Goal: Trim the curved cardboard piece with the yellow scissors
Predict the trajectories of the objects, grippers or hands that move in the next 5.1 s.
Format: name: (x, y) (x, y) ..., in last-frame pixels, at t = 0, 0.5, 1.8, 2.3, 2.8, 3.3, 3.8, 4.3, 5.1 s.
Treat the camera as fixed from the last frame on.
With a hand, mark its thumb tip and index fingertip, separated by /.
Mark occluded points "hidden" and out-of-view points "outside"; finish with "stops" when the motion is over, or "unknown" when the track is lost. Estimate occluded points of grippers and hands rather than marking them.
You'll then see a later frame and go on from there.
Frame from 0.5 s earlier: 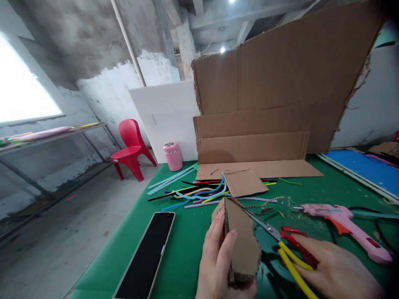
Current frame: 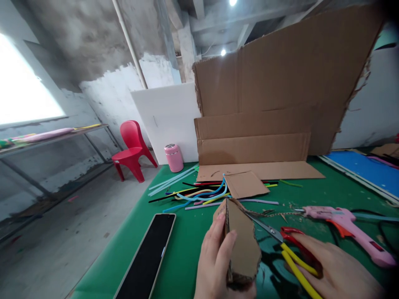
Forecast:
left hand: (238, 268)/(236, 232) (239, 268)/(236, 232) (243, 274)/(238, 232) (249, 280)/(233, 227) (248, 280)/(231, 226) (240, 274)/(230, 221) (241, 276)/(229, 220) (240, 260)/(217, 220) (242, 261)/(224, 226)
right hand: (294, 257)/(287, 239) (292, 257)/(282, 242) (296, 256)/(285, 239) (292, 253)/(284, 235) (296, 255)/(284, 237) (293, 250)/(286, 232) (294, 251)/(288, 235) (289, 250)/(283, 236) (293, 248)/(284, 238)

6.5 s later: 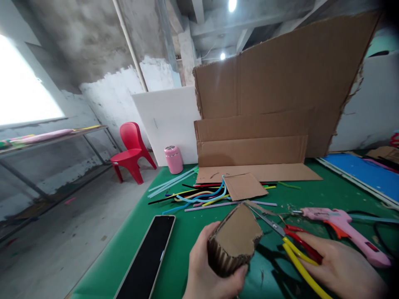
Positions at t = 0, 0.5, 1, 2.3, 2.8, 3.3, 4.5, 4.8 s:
curved cardboard piece: (234, 240) (241, 245) (233, 243) (230, 224) (214, 216) (215, 224) (250, 239) (241, 240)
yellow and red scissors: (289, 241) (294, 234) (294, 234) (292, 274) (296, 262) (299, 253) (282, 237) (277, 232)
left hand: (238, 264)/(220, 225) (244, 272)/(222, 225) (228, 249)/(212, 218) (233, 222)/(218, 205) (198, 207)/(194, 206) (197, 216)/(201, 210) (236, 254)/(224, 221) (234, 256)/(223, 220)
right hand: (291, 251)/(286, 240) (294, 240)/(288, 229) (297, 238)/(280, 237) (311, 287)/(289, 254) unknown

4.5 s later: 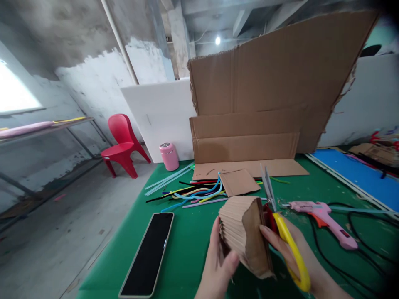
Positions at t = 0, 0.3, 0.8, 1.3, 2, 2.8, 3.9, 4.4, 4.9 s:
curved cardboard piece: (245, 234) (237, 236) (243, 245) (244, 234) (219, 220) (223, 225) (224, 227) (224, 227) (221, 223)
yellow and red scissors: (273, 231) (269, 228) (282, 220) (285, 226) (288, 232) (284, 235) stops
left hand: (232, 249)/(220, 218) (231, 252)/(220, 217) (218, 234)/(233, 230) (245, 257)/(227, 219) (219, 233)/(203, 210) (219, 239)/(206, 211) (222, 239)/(207, 215) (222, 239)/(207, 215) (220, 234)/(205, 211)

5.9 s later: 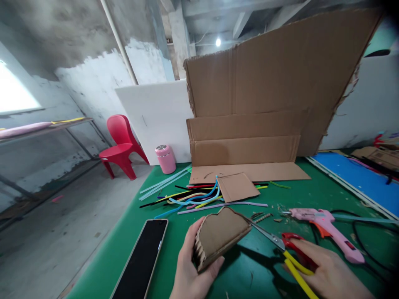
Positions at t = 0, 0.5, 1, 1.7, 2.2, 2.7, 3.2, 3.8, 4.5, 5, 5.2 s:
curved cardboard piece: (221, 236) (220, 235) (224, 238) (224, 239) (225, 240) (227, 242) (227, 242) (230, 243) (230, 243) (231, 244) (232, 246)
left hand: (221, 253)/(204, 221) (218, 250)/(202, 219) (221, 255)/(208, 221) (219, 254)/(207, 221) (219, 254)/(208, 222) (222, 259)/(209, 224) (222, 257)/(208, 224) (225, 261)/(211, 224) (226, 260)/(212, 224) (226, 262)/(213, 225) (228, 265)/(215, 226)

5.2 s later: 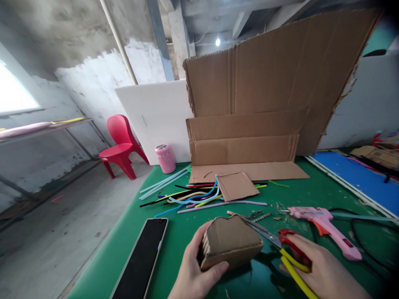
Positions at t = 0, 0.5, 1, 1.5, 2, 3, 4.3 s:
curved cardboard piece: (231, 243) (234, 247) (234, 248) (232, 247) (230, 251) (225, 242) (231, 262)
yellow and red scissors: (284, 248) (287, 249) (288, 249) (286, 248) (286, 247) (279, 239) (290, 251)
left hand: (227, 262)/(215, 224) (229, 266)/(216, 226) (228, 267)/(217, 226) (224, 263)/(214, 224) (219, 265)/(217, 226) (215, 258)/(210, 220) (215, 269)/(218, 231)
right hand: (279, 260)/(279, 239) (286, 258)/(282, 242) (291, 257)/(286, 242) (282, 259)/(282, 239) (283, 259)/(281, 236) (276, 250)/(273, 230) (291, 259)/(283, 244)

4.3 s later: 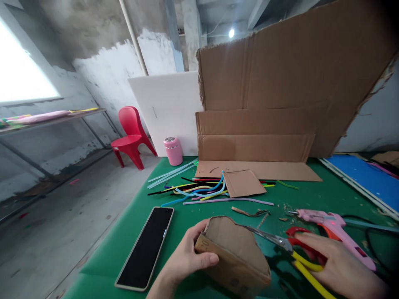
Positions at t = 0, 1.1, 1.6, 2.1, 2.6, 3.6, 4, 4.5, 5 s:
curved cardboard piece: (234, 255) (226, 236) (234, 241) (220, 235) (217, 232) (219, 234) (219, 236) (219, 237) (222, 240)
yellow and red scissors: (294, 252) (286, 246) (285, 255) (278, 251) (278, 247) (281, 250) stops
left hand: (220, 260)/(223, 224) (215, 227)/(200, 208) (206, 226)/(207, 210) (204, 221)/(205, 209) (205, 219)/(188, 207) (208, 221)/(189, 208) (209, 221)/(190, 208) (207, 220)/(194, 209) (211, 222)/(194, 209)
right hand: (295, 259)/(288, 244) (284, 257)/(281, 238) (278, 262)/(278, 241) (271, 261)/(272, 239) (273, 258)/(277, 235) (276, 260)/(276, 243) (277, 260)/(279, 241) (280, 260)/(278, 236) (277, 260)/(280, 236)

